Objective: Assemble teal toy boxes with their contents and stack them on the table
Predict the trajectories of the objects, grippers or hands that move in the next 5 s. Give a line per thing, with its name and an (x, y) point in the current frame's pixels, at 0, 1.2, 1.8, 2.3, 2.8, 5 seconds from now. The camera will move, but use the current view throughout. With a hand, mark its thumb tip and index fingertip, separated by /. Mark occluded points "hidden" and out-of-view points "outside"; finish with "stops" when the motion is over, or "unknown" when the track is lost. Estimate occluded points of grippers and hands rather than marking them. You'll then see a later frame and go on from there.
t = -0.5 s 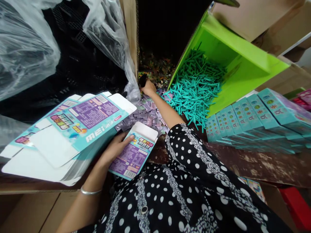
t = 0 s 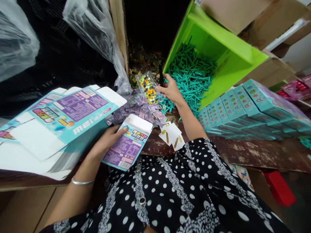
teal toy box: (127, 144) (152, 141) (150, 142) (155, 142) (155, 148) hidden
black plastic grid piece: (162, 76) (153, 118) (150, 122) hidden hidden hidden
left hand: (130, 127)/(129, 130) (145, 128)/(140, 127) (143, 129)/(138, 127) (145, 128)/(137, 119) (143, 127)/(136, 130) unknown
right hand: (150, 85)/(156, 76) (160, 107)/(154, 100) (161, 115)/(160, 115) (161, 114)/(155, 114) (161, 129)/(161, 132) unknown

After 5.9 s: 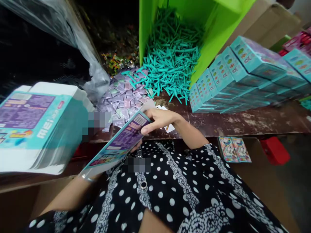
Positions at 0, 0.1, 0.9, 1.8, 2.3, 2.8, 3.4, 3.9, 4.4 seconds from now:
teal toy box: (121, 141) (122, 141) (127, 125) (126, 136) (127, 138) (124, 110) (113, 149) (112, 147) (116, 141)
white pickaxe picture card: hidden hidden hidden hidden hidden hidden (163, 115) (167, 107) (132, 119)
right hand: (140, 136)/(143, 135) (141, 140)/(143, 137) (135, 106)/(130, 99) (120, 117)/(121, 118) (129, 121)/(122, 122) (151, 108)/(148, 99) (164, 124)/(166, 112) (167, 110)/(170, 100) (134, 116)/(139, 121)

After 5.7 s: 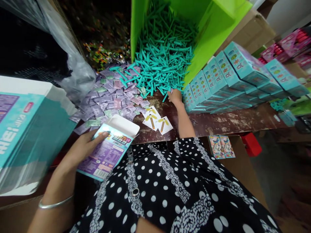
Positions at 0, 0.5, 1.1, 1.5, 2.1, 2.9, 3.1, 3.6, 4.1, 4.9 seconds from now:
teal toy box: (107, 149) (112, 138) (102, 138) (103, 141) (105, 140) (106, 142) (104, 142) (102, 134) (121, 129) (127, 132)
black plastic grid piece: hidden hidden hidden hidden hidden hidden hidden (100, 86) (113, 105) hidden
clear bag of colourful beads: hidden hidden hidden hidden (85, 84) (108, 87) (115, 88) (135, 91) (128, 75) hidden
teal plastic stick: (166, 97) (131, 108) hidden hidden hidden hidden hidden hidden hidden hidden
left hand: (110, 132)/(107, 136) (113, 125)/(109, 129) (103, 124)/(104, 129) (100, 124)/(106, 129) (100, 124)/(106, 129) (100, 125)/(106, 129) (99, 124)/(106, 129) (91, 122)/(97, 126) (110, 120)/(111, 119) (116, 121)/(115, 121)
right hand: (169, 92)/(168, 98) (131, 123)/(134, 122) (119, 68)/(111, 62) (98, 48)/(97, 47) (65, 82)/(61, 75) (58, 83)/(51, 84) (58, 77)/(47, 77) (103, 83)/(101, 76) (108, 44)/(115, 50) (111, 109)/(108, 107)

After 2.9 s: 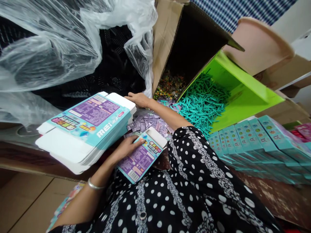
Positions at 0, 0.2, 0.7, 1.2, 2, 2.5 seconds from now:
teal toy box: (141, 155) (139, 155) (150, 151) (174, 158) (180, 162) (177, 167)
black plastic grid piece: hidden hidden (162, 115) (162, 129) hidden hidden
clear bag of colourful beads: (160, 115) (165, 117) (182, 125) (190, 118) hidden hidden
left hand: (146, 139)/(143, 144) (146, 139)/(142, 143) (146, 136)/(141, 139) (160, 140)/(153, 138) (163, 143)/(156, 141) (158, 146)/(151, 133)
right hand: (131, 102)/(127, 101) (134, 99)/(128, 97) (166, 115)/(164, 109) (193, 104)/(188, 103) (162, 132)/(161, 130) (178, 145)/(171, 135)

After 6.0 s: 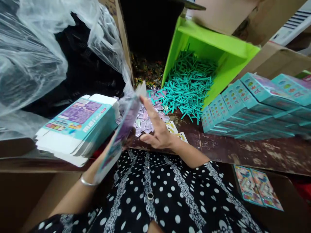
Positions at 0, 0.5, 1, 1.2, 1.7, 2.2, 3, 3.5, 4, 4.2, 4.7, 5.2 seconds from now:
teal toy box: hidden (128, 145) (144, 140) (145, 140) (143, 127) (144, 139) (142, 142) (139, 133) (137, 154) (128, 154) stops
right hand: (134, 136)/(139, 97) (150, 126)/(149, 124) (151, 156)/(152, 148) (149, 156)/(147, 147) (158, 116)/(154, 102) (150, 118)/(152, 124) (141, 123)/(140, 127) (148, 133)/(146, 115) (156, 140)/(152, 135) (165, 149)/(166, 132) (174, 159)/(178, 140) (173, 157)/(176, 143)

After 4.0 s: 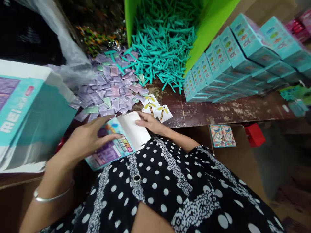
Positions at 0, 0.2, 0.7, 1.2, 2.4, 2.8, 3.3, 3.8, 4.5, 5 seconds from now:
teal toy box: (117, 141) (107, 142) (108, 143) (109, 142) (105, 142) (105, 141) (107, 142) (111, 141) (104, 141) (104, 145)
white pickaxe picture card: (164, 113) (164, 113) (164, 113) (164, 113) (162, 116) (159, 122) (167, 106) (144, 107) (156, 107) (156, 115)
left hand: (119, 133)/(110, 119) (109, 129)/(102, 127) (111, 129)/(105, 130) (111, 130)/(105, 131) (104, 128)/(101, 130) (105, 129)/(101, 130) (107, 129)/(103, 131) (113, 124)/(111, 125) (104, 124)/(105, 126) (107, 125)/(106, 130)
right hand: (136, 121)/(131, 115) (150, 128)/(147, 109) (160, 133)/(162, 114) (159, 132)/(160, 118) (159, 126)/(160, 117) (164, 128)/(160, 126) (170, 104)/(176, 112) (147, 102)/(162, 106) (142, 99)/(158, 96) (144, 96)/(143, 92)

